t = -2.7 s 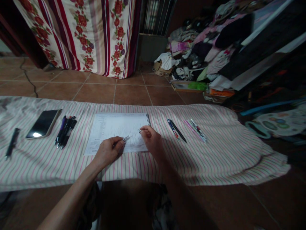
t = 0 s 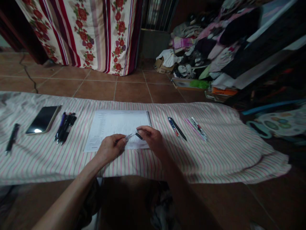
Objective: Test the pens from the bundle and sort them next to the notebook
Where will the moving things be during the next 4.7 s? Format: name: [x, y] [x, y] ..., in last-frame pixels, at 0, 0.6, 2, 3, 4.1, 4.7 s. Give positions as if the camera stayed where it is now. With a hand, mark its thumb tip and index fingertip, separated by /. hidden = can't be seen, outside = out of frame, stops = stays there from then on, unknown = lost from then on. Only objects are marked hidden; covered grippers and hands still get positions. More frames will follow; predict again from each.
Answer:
black pen grip sleeve: [139, 136] [139, 136] [139, 136] [139, 128] [138, 130] [136, 131]
small metal pen tip: [137, 132] [137, 131] [139, 130] [142, 124] stops
right hand: [139, 132]/[136, 130] [140, 131]/[138, 130] [141, 131]/[138, 129] [139, 131]/[138, 130] [140, 129]/[139, 125] [137, 130]/[138, 126]

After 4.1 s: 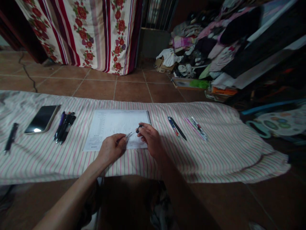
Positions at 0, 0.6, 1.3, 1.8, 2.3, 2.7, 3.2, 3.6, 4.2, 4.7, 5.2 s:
black pen grip sleeve: [138, 129] [136, 130] [134, 132] [133, 132] [133, 132] [133, 132] [134, 133] [135, 131] [138, 130] stops
left hand: [125, 138]/[127, 138] [127, 139]/[129, 140] [127, 138]/[130, 139] [126, 140]/[130, 138] [126, 139]/[128, 138] [127, 140]/[129, 140] [125, 141]/[128, 137] [129, 140]/[130, 142] [129, 140]/[131, 140] [133, 139]/[132, 144] [132, 139]/[134, 140]
right hand: [140, 128]/[139, 125] [137, 130]/[138, 126] [136, 131]/[137, 127] [135, 131]/[137, 128] [136, 133]/[136, 128] [136, 134]/[136, 129] [136, 133]/[137, 128] [137, 131]/[137, 128] [136, 130]/[137, 134] [137, 129]/[134, 131] [136, 130]/[133, 132]

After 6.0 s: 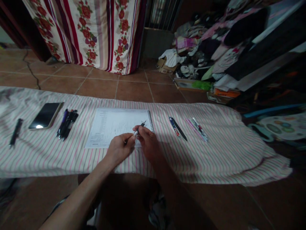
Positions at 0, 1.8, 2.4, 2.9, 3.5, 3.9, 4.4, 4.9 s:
clear-barrel pen: [135, 135] [140, 139] [135, 141] [128, 134] [123, 131] [123, 131] [124, 132] [128, 134]
black pen grip sleeve: [142, 126] [144, 128] [139, 133] [132, 125] [126, 123] [127, 123] [129, 125] [134, 128]
left hand: [136, 137]/[137, 142] [143, 144]/[144, 145] [139, 144]/[139, 148] [133, 136]/[133, 137] [126, 133]/[127, 135] [126, 134]/[126, 135] [126, 135]/[126, 135] [127, 137]/[128, 134]
right hand: [141, 127]/[136, 128] [146, 128]/[140, 127] [142, 128]/[140, 124] [148, 122]/[148, 118] [144, 126]/[141, 122] [141, 126]/[140, 124] [146, 123]/[145, 122] [148, 123]/[148, 121]

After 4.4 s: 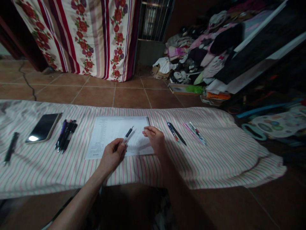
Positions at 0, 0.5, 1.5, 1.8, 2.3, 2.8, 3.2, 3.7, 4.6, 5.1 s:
clear-barrel pen: [124, 141] [128, 142] [131, 144] [131, 144] stops
black pen grip sleeve: [129, 133] [133, 135] [137, 139] [137, 139] [137, 139] [138, 139] [138, 140] [137, 139] [139, 141] [138, 144]
small metal pen tip: [144, 130] [146, 130] [148, 132] [147, 133] [146, 133] [145, 135] [145, 136] [144, 136] [144, 139] [143, 141]
left hand: [126, 143]/[127, 143] [128, 146]/[128, 142] [130, 146]/[132, 144] [130, 147]/[132, 145] [130, 147]/[132, 144] [131, 147]/[133, 145] [130, 147]/[133, 145] [130, 147]/[132, 145] [131, 147]/[133, 144] [131, 149]/[134, 144]
right hand: [146, 130]/[144, 128] [148, 130]/[148, 128] [150, 132]/[148, 130] [149, 132]/[147, 130] [148, 133]/[146, 131] [148, 134]/[145, 132] [147, 136]/[145, 134] [146, 136]/[143, 133] [144, 137]/[145, 139] [143, 137]/[147, 147]

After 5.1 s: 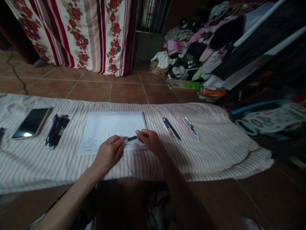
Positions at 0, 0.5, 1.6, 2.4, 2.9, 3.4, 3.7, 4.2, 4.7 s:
small metal pen tip: [137, 136] [136, 130] [138, 129] [139, 130] [136, 134] [136, 136] [135, 137] [134, 138] [133, 138]
left hand: [124, 144]/[128, 138] [123, 141]/[126, 138] [130, 142]/[131, 143] [132, 142]/[132, 142] [128, 144]/[129, 143] unknown
right hand: [136, 132]/[141, 142] [145, 124]/[138, 125] [143, 125]/[136, 127] [141, 130]/[137, 128] [138, 135]/[136, 133] [138, 137]/[136, 134] [137, 138]/[135, 136] [136, 138]/[133, 136] [134, 139]/[134, 136]

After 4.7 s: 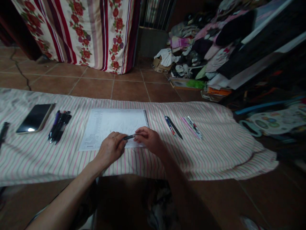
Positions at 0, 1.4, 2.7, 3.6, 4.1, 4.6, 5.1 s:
right hand: [135, 137]/[136, 134] [134, 137]/[134, 133] [135, 137]/[133, 135] [136, 138]/[134, 136] [136, 137]/[134, 134] [135, 138]/[134, 139] [133, 139]/[132, 141]

